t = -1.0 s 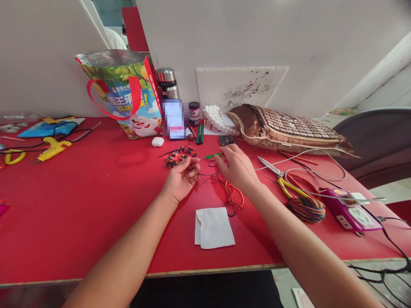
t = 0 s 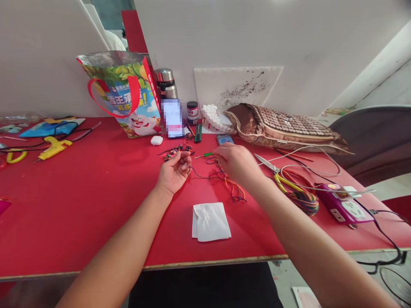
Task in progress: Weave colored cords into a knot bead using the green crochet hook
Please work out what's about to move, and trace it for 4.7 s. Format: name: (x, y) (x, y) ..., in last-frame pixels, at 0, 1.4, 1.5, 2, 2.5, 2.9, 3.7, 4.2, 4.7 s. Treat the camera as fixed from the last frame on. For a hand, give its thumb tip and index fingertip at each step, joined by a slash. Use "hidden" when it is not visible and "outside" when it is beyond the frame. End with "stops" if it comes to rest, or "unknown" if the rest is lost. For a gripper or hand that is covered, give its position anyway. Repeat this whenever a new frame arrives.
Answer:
black smartphone playing video: (225, 141) (225, 144) (225, 144) (222, 142) (221, 131) (220, 123) (219, 121) (221, 128) (221, 128)
green crochet hook: (210, 155) hidden hidden hidden hidden hidden hidden (231, 156) (220, 153)
bunch of colored cords: (225, 179) (222, 173) stops
left hand: (182, 151)/(187, 154) (182, 153)/(186, 155) (182, 153)/(186, 155) (180, 153)/(184, 155) (178, 154)/(182, 155) (179, 154)/(183, 155) (181, 152)/(183, 155) (194, 157)/(198, 160) (188, 155)/(193, 153)
right hand: (220, 157)/(215, 161) (223, 148)/(236, 149) (221, 149)/(235, 150) (218, 149)/(231, 146) unknown

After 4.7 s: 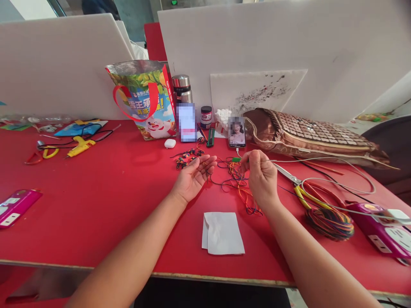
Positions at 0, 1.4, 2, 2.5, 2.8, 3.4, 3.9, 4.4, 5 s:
green crochet hook: (238, 160) hidden (224, 179) (243, 168) (254, 161) (237, 164) (247, 170) (242, 168) (238, 163)
bunch of colored cords: (236, 180) (233, 173) (230, 171) (236, 184) (237, 182) (237, 185) (238, 187) (240, 190) (240, 191)
left hand: (201, 159)/(207, 157) (213, 166)/(211, 157) (212, 169)/(212, 157) (206, 166)/(209, 158) (213, 168)/(215, 159) stops
right hand: (255, 148)/(243, 164) (208, 186)/(213, 194) (214, 175)/(216, 184) (259, 145)/(236, 161) (272, 139)/(246, 157) (239, 160)/(230, 155) (230, 166)/(230, 167) (228, 168)/(228, 165) (237, 156)/(230, 167)

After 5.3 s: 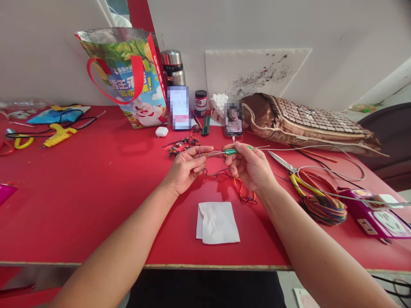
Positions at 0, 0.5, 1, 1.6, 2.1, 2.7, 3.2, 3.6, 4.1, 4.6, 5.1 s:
green crochet hook: (236, 151) (236, 146) (219, 165) (235, 156) (243, 157) (242, 157) (237, 156) (233, 158) (232, 159) (233, 158) (230, 162)
bunch of colored cords: (236, 181) (237, 180) (238, 182) (236, 179) (234, 178) (235, 179) (235, 181) (234, 181) (236, 184) (235, 183) (221, 174)
left hand: (210, 158)/(213, 150) (209, 158)/(211, 150) (209, 153)/(209, 151) (208, 154)/(211, 149) (208, 159)/(216, 150) (212, 164)/(220, 156) (211, 162)/(217, 151) (209, 159)/(214, 148) stops
right hand: (233, 141)/(226, 150) (234, 139)/(230, 149) (213, 162)/(218, 178) (227, 147)/(225, 151) (226, 157)/(228, 155) (229, 156)/(231, 162) (228, 152)/(229, 157) (222, 152)/(223, 158) (224, 154)/(225, 162) (225, 152)/(225, 158) (219, 155)/(219, 159)

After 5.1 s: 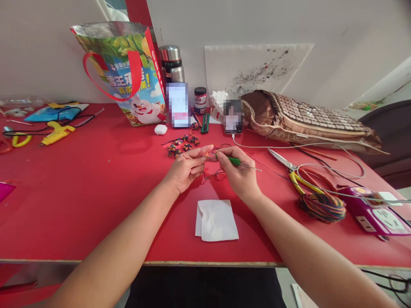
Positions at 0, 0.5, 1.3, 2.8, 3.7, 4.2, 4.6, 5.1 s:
green crochet hook: (229, 160) (227, 159) (228, 156) (240, 153) (239, 151) (238, 152) (237, 152) (234, 155)
bunch of colored cords: (220, 172) (213, 168) (213, 171) (232, 179) (231, 180) (230, 180) (230, 180) (229, 175)
left hand: (209, 159)/(213, 147) (200, 156)/(204, 136) (201, 154)/(201, 134) (202, 164)/(216, 147) (213, 164)/(220, 149) (213, 163)/(220, 149) (212, 161)/(219, 144) (211, 158)/(213, 139)
right hand: (218, 153)/(218, 157) (217, 152)/(216, 153) (221, 149)/(218, 151) (233, 146)/(229, 154) (234, 143)/(231, 153) (231, 145)/(230, 154) (229, 148)/(227, 153) (225, 150)/(220, 151)

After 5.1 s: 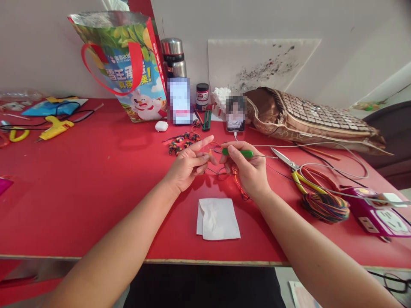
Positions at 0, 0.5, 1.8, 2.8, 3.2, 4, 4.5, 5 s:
green crochet hook: (238, 153) (241, 153) (246, 155) (234, 170) (232, 164) (248, 152) (239, 154) (243, 151)
bunch of colored cords: (232, 174) (236, 178) (238, 177) (219, 165) (218, 166) (233, 174) (229, 177) (227, 174)
left hand: (213, 156)/(216, 137) (220, 170)/(233, 155) (219, 165)/(224, 150) (214, 152)/(212, 137) (219, 156)/(214, 138) (214, 165)/(224, 151) (218, 164)/(226, 150) (215, 157)/(220, 136)
right hand: (229, 148)/(223, 148) (235, 142)/(230, 157) (235, 148)/(231, 159) (220, 162)/(210, 156) (220, 159)/(213, 157) (240, 141)/(233, 153) (235, 143)/(226, 153) (235, 143)/(228, 144)

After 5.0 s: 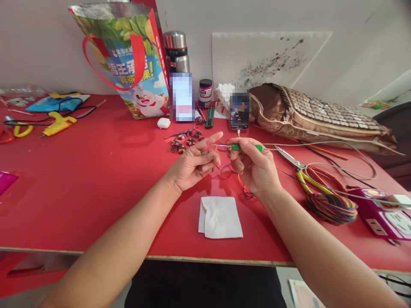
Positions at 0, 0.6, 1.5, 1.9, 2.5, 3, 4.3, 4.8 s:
green crochet hook: (247, 148) (247, 151) (255, 148) (258, 153) (259, 144) (258, 150) (244, 155) (225, 164)
bunch of colored cords: (230, 172) (230, 171) (234, 170) (236, 169) (237, 168) (238, 168) (235, 167) (236, 152)
left hand: (218, 154)/(224, 133) (219, 154)/(221, 126) (223, 159)/(230, 129) (223, 156)/(223, 126) (224, 157)/(217, 125) (225, 156)/(217, 124) (223, 158)/(216, 130) (215, 143)/(200, 120)
right hand: (240, 140)/(231, 142) (236, 145)/(229, 145) (247, 138)/(239, 149) (245, 143)/(236, 152) (251, 127)/(244, 145) (247, 137)/(237, 150) (226, 143)/(223, 155) (203, 159)/(206, 160)

